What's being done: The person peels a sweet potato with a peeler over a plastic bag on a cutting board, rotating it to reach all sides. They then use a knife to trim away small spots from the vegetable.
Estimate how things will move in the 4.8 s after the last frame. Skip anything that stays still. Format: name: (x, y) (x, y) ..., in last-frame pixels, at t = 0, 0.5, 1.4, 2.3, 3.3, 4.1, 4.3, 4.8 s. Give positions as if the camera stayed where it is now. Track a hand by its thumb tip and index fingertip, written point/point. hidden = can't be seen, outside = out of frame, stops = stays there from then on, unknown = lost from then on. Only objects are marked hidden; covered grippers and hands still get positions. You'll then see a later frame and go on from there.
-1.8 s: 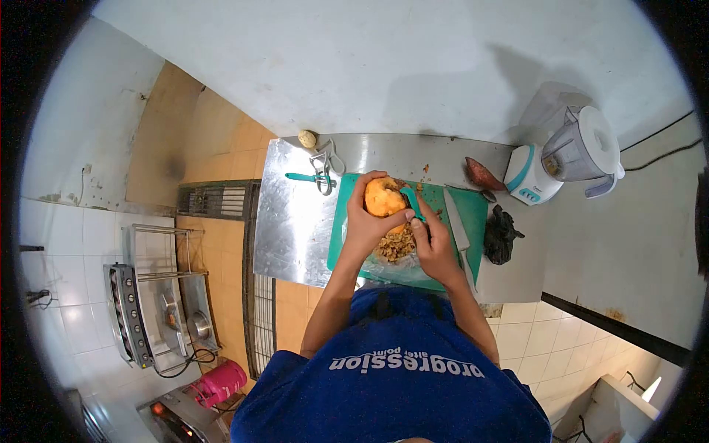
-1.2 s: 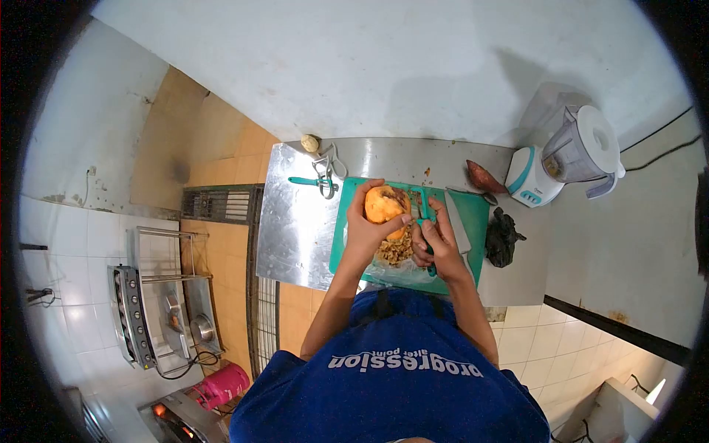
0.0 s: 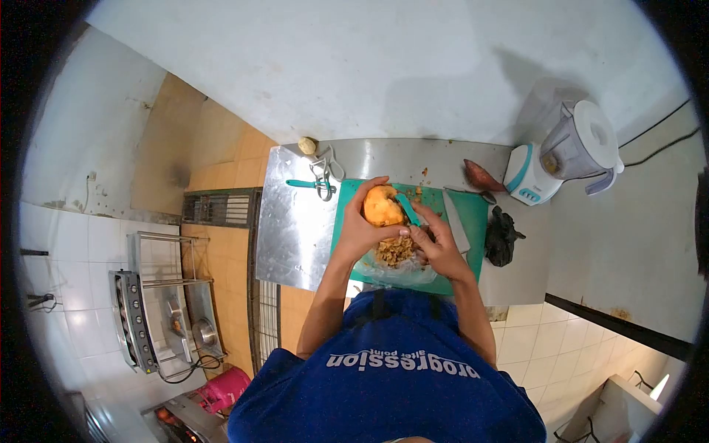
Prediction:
peeled orange sweet potato: (383, 207) (381, 210) (371, 232) (366, 233) (362, 226) (363, 232) stops
teal vegetable peeler: (410, 213) (416, 210) (395, 227) (399, 219) (363, 244) (380, 222) (366, 236) (376, 238)
left hand: (408, 229)/(388, 177) (401, 233)/(381, 182) (390, 253)/(372, 202) (328, 220)/(365, 201) (349, 208)/(358, 202) (353, 211)/(361, 205) (349, 210)/(355, 204) (347, 207)/(360, 204)
right hand: (410, 225)/(408, 200) (417, 225)/(413, 198) (400, 225)/(396, 203) (402, 211)/(389, 208) (367, 242)/(373, 212) (377, 230)/(381, 204) (370, 237)/(372, 208) (380, 236)/(379, 213)

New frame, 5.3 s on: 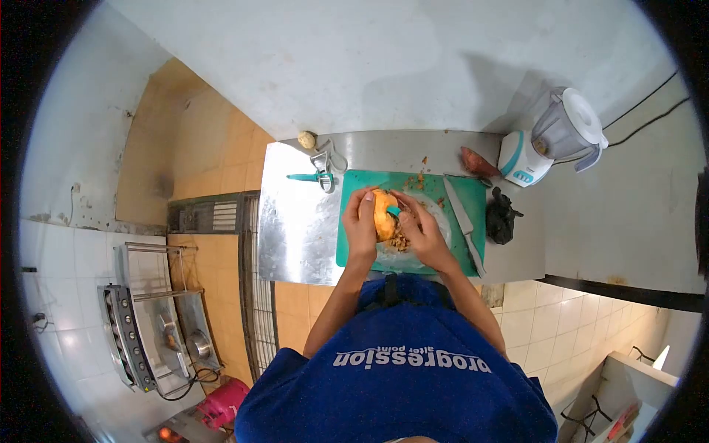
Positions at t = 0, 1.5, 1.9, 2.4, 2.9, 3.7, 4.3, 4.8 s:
teal vegetable peeler: (395, 213) (402, 196) (398, 207) (391, 216) (389, 218) (413, 191) (424, 203) (395, 208)
left hand: (365, 191)/(376, 188) (375, 197)/(383, 192) (363, 191)/(377, 189) (357, 192)/(377, 190) (361, 195)/(377, 191) (355, 184)/(388, 184) (365, 184)/(394, 184) (368, 192)/(381, 191)
right hand: (402, 210)/(394, 193) (406, 199)/(399, 193) (401, 208)/(394, 192) (396, 216)/(397, 196) (398, 218)/(397, 197) (418, 192)/(405, 196) (424, 192)/(405, 202) (401, 209)/(397, 197)

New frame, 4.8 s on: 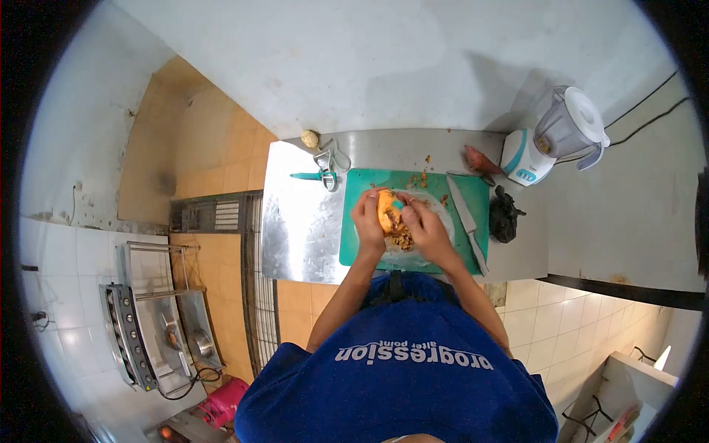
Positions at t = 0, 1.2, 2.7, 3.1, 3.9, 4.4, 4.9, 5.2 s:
peeled orange sweet potato: (388, 212) (382, 212) (395, 227) (394, 218) (389, 217) (388, 212) (391, 218) (399, 220)
teal vegetable peeler: (399, 206) (389, 217) (402, 203) (415, 202) (398, 220) (405, 209) (402, 212) (415, 199)
left hand: (372, 190)/(385, 189) (365, 190)/(381, 188) (384, 196)/(397, 200) (382, 189)/(399, 195) (376, 191)/(388, 194) (372, 190)/(389, 190) (378, 195)/(393, 196) (383, 194)/(400, 196)

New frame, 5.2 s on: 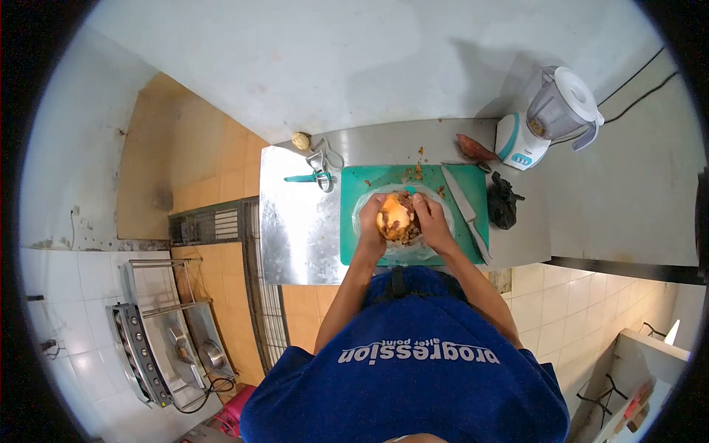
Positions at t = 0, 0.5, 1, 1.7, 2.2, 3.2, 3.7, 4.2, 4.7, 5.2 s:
peeled orange sweet potato: (397, 216) (389, 213) (391, 210) (382, 208) (387, 209) (381, 206) (378, 205) (385, 202) stops
teal vegetable peeler: (411, 193) (405, 196) (411, 197) (399, 199) (405, 195) (397, 199) (398, 206) (412, 204) (407, 207) (411, 193)
left hand: (378, 191)/(396, 192) (368, 190)/(386, 190) (379, 193)/(395, 187) (384, 198)/(380, 187) (388, 199)/(384, 186) (385, 200)/(377, 185) (382, 199)/(372, 184) (389, 199)/(380, 179) (390, 199)/(380, 180) (400, 202)/(387, 181)
right hand: (411, 197)/(404, 189) (407, 200)/(400, 192) (415, 196)/(404, 191) (404, 200)/(391, 189) (408, 195)/(400, 184) (402, 201)/(390, 186) (401, 200)/(387, 188) (416, 189)/(400, 187) (411, 197)/(392, 190) (413, 190)/(403, 187)

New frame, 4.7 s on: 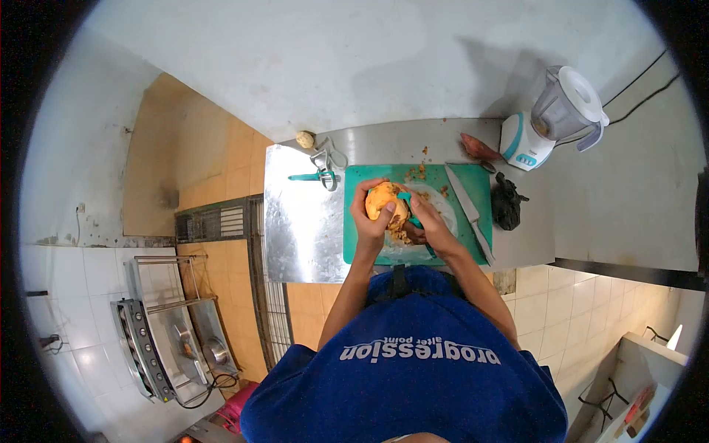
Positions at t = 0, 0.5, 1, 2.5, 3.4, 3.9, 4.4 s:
teal vegetable peeler: (409, 207) (414, 193) (403, 196) (397, 192) (393, 198) (403, 198) (414, 190)
left hand: (392, 199)/(382, 179) (402, 202)/(389, 180) (369, 190)/(387, 184) (371, 187)/(377, 185) (367, 188)/(380, 184) (366, 187)/(385, 183) (384, 189)/(386, 184)
right hand: (412, 197)/(394, 190) (416, 190)/(406, 186) (408, 197)/(405, 177) (403, 192)/(401, 177) (399, 200)/(400, 177) (409, 199)/(408, 175) (421, 189)/(413, 178)

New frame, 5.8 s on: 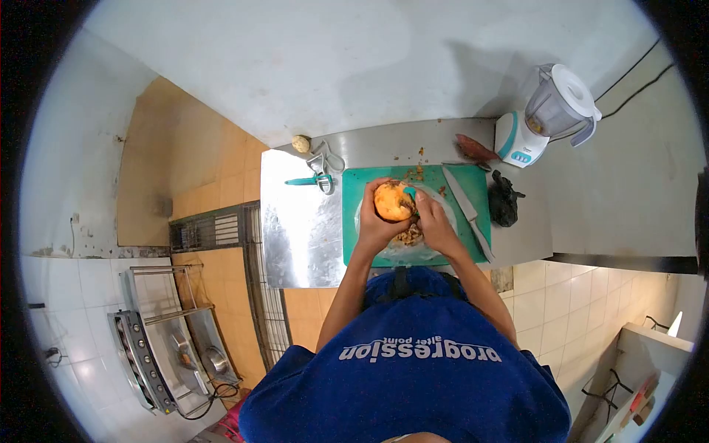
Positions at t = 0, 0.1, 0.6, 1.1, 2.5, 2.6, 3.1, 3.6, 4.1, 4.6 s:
peeled orange sweet potato: (393, 202) (393, 201) (391, 200) (391, 203) (384, 203) (389, 207) (397, 207) (393, 207) (380, 207) (389, 226)
teal vegetable peeler: (411, 196) (411, 195) (411, 196) (412, 195) (412, 199) (405, 209) (412, 192) (414, 201) (434, 188) (440, 204)
left hand: (416, 216)/(390, 177) (416, 217)/(389, 178) (419, 217)/(386, 177) (415, 219)/(387, 180) (401, 211)/(381, 176) (401, 215)/(390, 182) (413, 217)/(400, 183) (411, 216)/(388, 183) (378, 207)/(372, 180) (372, 211)/(388, 200)
right hand: (417, 192)/(406, 185) (420, 189)/(412, 187) (420, 189)/(407, 192) (418, 189)/(408, 190) (419, 197)/(408, 189) (415, 204)/(404, 188) (413, 193)/(404, 195) (417, 195)/(410, 200) (435, 189)/(421, 189) (423, 213)/(432, 187)

